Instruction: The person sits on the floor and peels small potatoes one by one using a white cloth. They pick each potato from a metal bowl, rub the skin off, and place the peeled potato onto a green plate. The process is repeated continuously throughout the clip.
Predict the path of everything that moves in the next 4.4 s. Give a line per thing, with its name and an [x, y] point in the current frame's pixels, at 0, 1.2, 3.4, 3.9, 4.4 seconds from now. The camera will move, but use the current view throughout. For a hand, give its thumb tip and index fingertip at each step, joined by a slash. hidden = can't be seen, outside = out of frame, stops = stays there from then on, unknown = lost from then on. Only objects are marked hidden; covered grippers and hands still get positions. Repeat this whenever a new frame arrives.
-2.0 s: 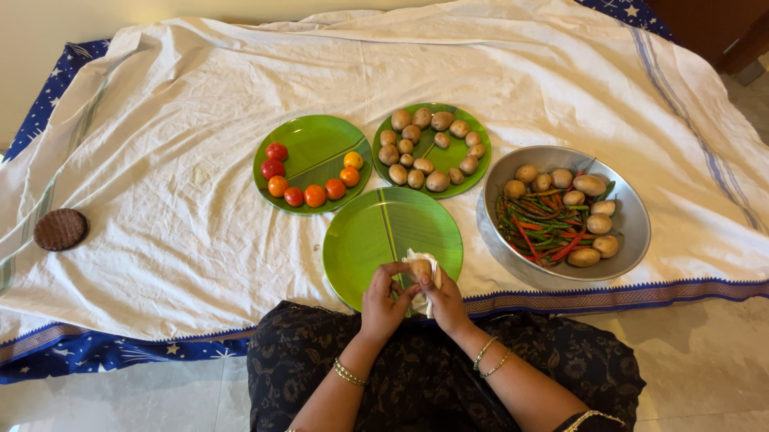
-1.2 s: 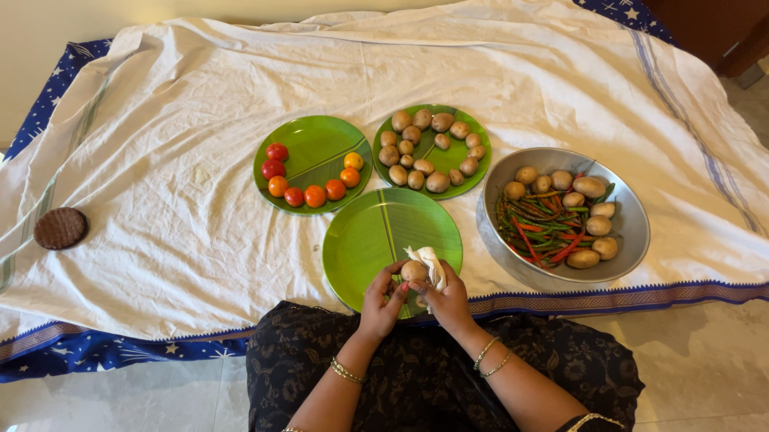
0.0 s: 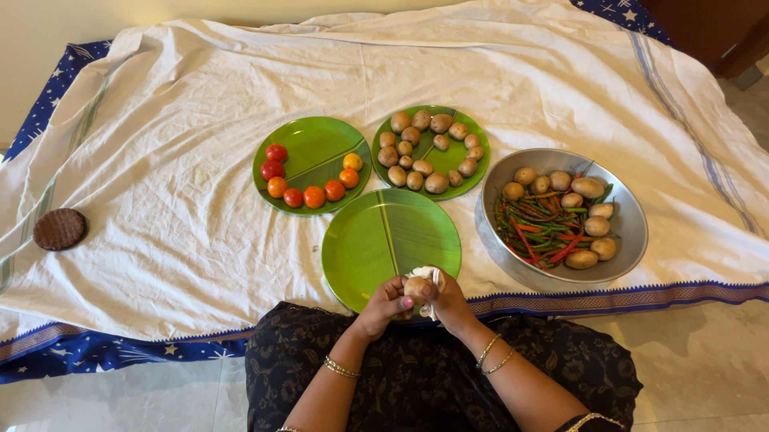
left hand: [413, 298]/[414, 292] [401, 279]/[403, 269] unknown
right hand: [428, 287]/[416, 274] [409, 287]/[412, 271] [428, 275]/[421, 264] [433, 280]/[426, 266] [430, 282]/[430, 266]

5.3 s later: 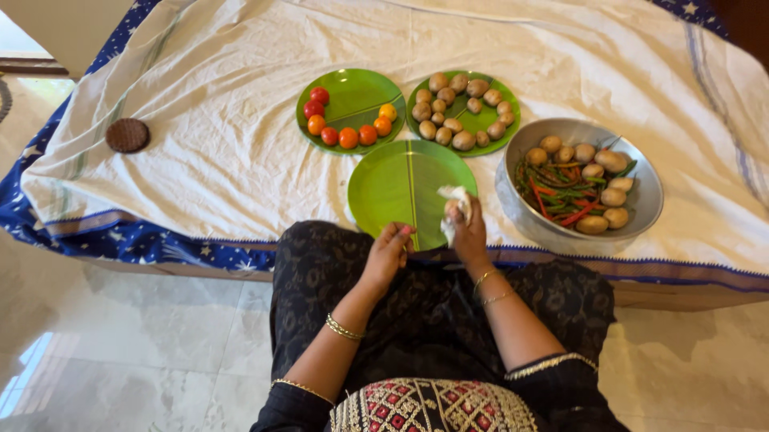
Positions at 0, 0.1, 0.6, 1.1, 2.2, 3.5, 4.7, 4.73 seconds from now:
left hand: [407, 226]/[415, 230] [420, 224]/[424, 227] [437, 221]/[440, 217] [429, 218]/[437, 185] [433, 218]/[441, 186] [445, 214]/[443, 188] [432, 203]/[438, 185] [431, 204]/[437, 185]
right hand: [454, 209]/[459, 192] [455, 213]/[457, 200] [456, 206]/[448, 208] [420, 209]/[446, 184] [434, 199]/[442, 200] [457, 193]/[449, 211] [435, 204]/[436, 198] [433, 206]/[435, 199]

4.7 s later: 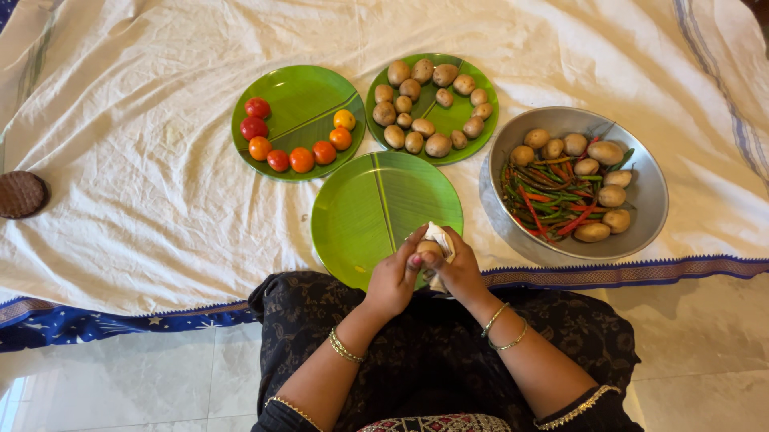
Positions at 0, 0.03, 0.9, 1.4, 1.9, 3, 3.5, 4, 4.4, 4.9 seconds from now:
left hand: [423, 254]/[424, 226] [421, 254]/[424, 226] [423, 257]/[415, 222] [427, 260]/[420, 227] [421, 253]/[419, 236] [444, 274]/[427, 241] [439, 270]/[437, 240] [441, 272]/[432, 237] [441, 271]/[427, 233] [441, 279]/[424, 244]
right hand: [426, 255]/[423, 237] [424, 258]/[423, 238] [442, 232]/[432, 230] [443, 236]/[424, 243] [444, 237]/[435, 233] [455, 234]/[436, 244] [459, 228]/[436, 244] [448, 233]/[428, 243] [444, 234]/[426, 242] [439, 236]/[427, 247]

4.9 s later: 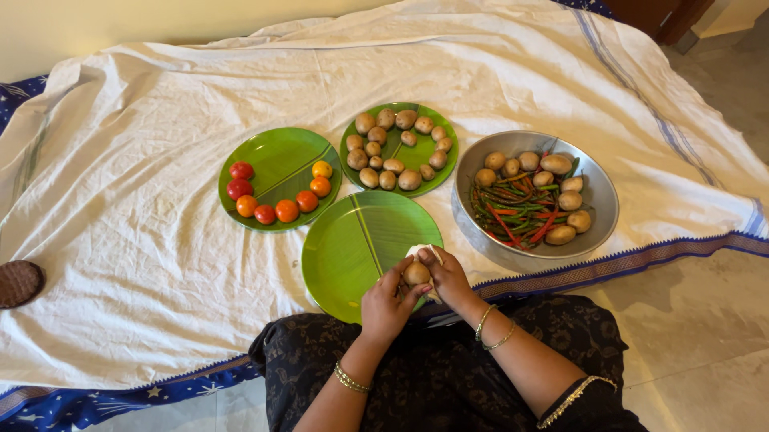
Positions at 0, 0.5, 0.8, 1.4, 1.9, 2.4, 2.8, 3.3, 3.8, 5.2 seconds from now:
left hand: [431, 287]/[410, 257] [406, 270]/[406, 258] [414, 270]/[408, 253] [430, 285]/[415, 250] [412, 269]/[413, 252] [425, 276]/[406, 250] [407, 267]/[406, 245] [407, 268]/[402, 253] [393, 260]/[401, 255] [416, 269]/[414, 255]
right hand: [424, 250]/[416, 263] [417, 264]/[404, 260] [425, 256]/[409, 267] [426, 249]/[416, 258] [420, 264]/[408, 258] [416, 253]/[413, 257] [413, 265]/[404, 254] [413, 260]/[409, 260] [414, 266]/[403, 258] [424, 262]/[404, 276]

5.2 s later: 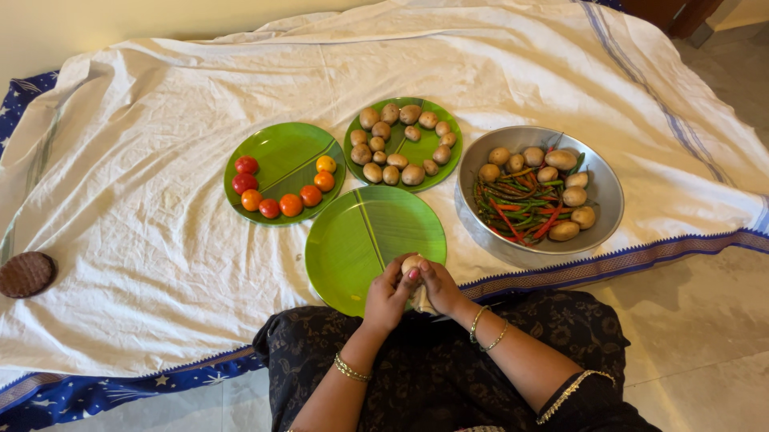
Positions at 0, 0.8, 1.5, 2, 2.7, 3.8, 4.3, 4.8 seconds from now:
left hand: [416, 270]/[414, 255] [412, 275]/[399, 244] [425, 278]/[406, 246] [435, 198]/[415, 177] [441, 164]/[432, 145] unknown
right hand: [425, 262]/[405, 276] [416, 260]/[409, 269] [423, 252]/[416, 267] [420, 260]/[416, 261] [416, 262]/[421, 262] [548, 180]/[574, 175] [556, 192]/[570, 186] [556, 188]/[568, 183]

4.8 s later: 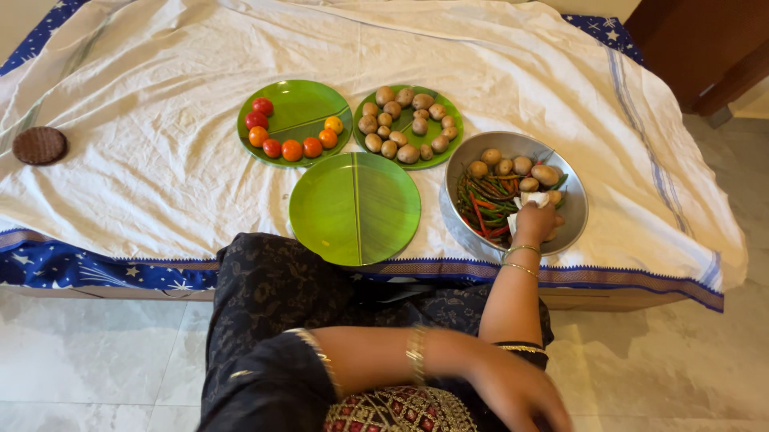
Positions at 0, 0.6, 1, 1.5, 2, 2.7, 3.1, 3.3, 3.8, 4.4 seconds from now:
left hand: outside [364, 279]/[369, 284] [347, 274]/[351, 278] [343, 267]/[346, 270] [345, 271]/[345, 274] [342, 267]/[342, 271] [337, 263]/[341, 265] [346, 267]/[347, 253] [357, 263]/[353, 246] [351, 274]/[346, 240]
right hand: [532, 202]/[545, 201] [521, 207]/[535, 205] [511, 213]/[529, 205] [522, 193]/[546, 185] [543, 190]/[569, 182] [527, 199]/[532, 184] [449, 206]/[449, 205] [390, 234]/[382, 240] [372, 248]/[364, 245] [336, 252]/[344, 236]

